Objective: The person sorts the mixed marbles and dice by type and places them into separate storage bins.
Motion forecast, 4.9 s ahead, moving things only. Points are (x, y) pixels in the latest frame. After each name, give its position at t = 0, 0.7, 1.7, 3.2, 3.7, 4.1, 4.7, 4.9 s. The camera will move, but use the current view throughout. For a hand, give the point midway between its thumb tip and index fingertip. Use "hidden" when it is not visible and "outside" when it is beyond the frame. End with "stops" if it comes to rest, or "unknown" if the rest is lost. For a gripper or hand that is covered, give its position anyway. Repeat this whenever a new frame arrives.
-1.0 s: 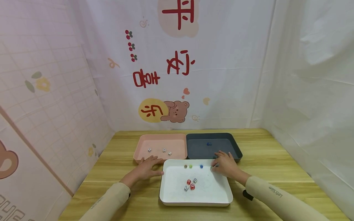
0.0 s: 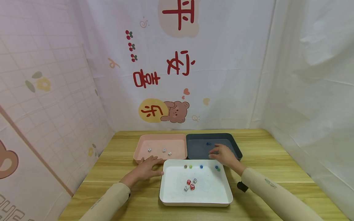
green glass marble: (210, 155) (212, 150) hidden (200, 140) stops
teal glass marble: (218, 169) (218, 169) (218, 169) hidden (219, 169) (217, 168) (213, 157) (214, 153)
right hand: (210, 156) (212, 151) (214, 150) (218, 169) (220, 173) (218, 172) (214, 159) (213, 155)

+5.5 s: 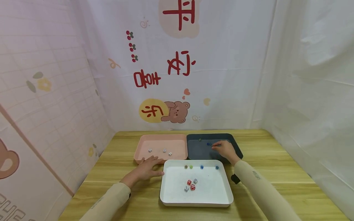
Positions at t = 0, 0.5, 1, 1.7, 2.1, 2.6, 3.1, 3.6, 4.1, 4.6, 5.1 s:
blue glass marble: (217, 168) (217, 168) (217, 168) (217, 168) (217, 168) (217, 168) (217, 167) (217, 167) (216, 167) (214, 153) (216, 149)
right hand: (213, 148) (212, 147) (214, 147) (214, 149) (214, 152) (214, 159) (216, 166) (219, 169) (217, 170) (214, 154) (216, 150)

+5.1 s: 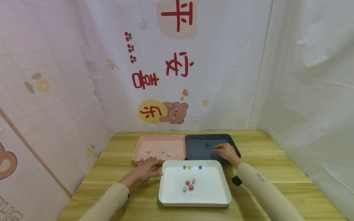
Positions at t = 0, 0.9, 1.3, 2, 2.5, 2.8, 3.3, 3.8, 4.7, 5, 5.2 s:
blue glass marble: (213, 149) (207, 144) (207, 144) (207, 144) hidden hidden hidden hidden hidden hidden hidden
white die: (185, 189) (185, 189) (185, 189) (185, 189) (185, 189) (185, 189) (185, 189) (185, 189) (185, 187) (180, 178) (173, 170)
right hand: (214, 150) (212, 147) (214, 149) (218, 157) (218, 166) stops

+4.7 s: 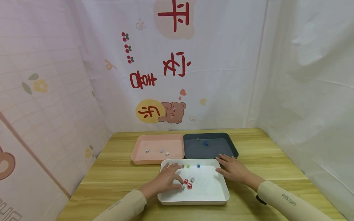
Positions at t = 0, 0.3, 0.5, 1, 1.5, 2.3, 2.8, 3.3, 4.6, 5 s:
white die: (183, 186) (178, 177) (172, 169) (158, 150) (154, 150) (153, 154) stops
left hand: (183, 188) (178, 179) (171, 172) (157, 153) (153, 151) (155, 150) (163, 155) (176, 166) (187, 183) (187, 183)

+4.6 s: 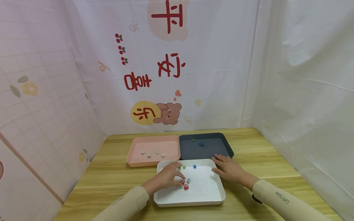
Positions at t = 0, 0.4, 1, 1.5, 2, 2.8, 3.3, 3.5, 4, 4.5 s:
red die: (183, 182) (182, 182) (180, 177) (174, 165) (164, 158) (155, 152) (152, 150) (152, 150) (152, 154) (152, 154)
left hand: (184, 184) (183, 185) (181, 179) (174, 168) (164, 161) (155, 154) (151, 152) (152, 152) (150, 149) (155, 150)

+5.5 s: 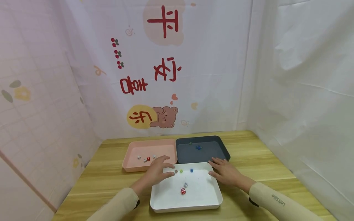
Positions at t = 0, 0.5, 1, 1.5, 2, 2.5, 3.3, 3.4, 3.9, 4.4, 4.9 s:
red die: (183, 191) (183, 191) (183, 191) (183, 191) (183, 187) (174, 171) (148, 154) (146, 154) (140, 156) hidden hidden
left hand: (175, 173) (183, 188) (184, 193) (184, 194) (184, 190) (175, 173) (148, 156) (146, 155) (140, 157) (141, 159) (147, 155)

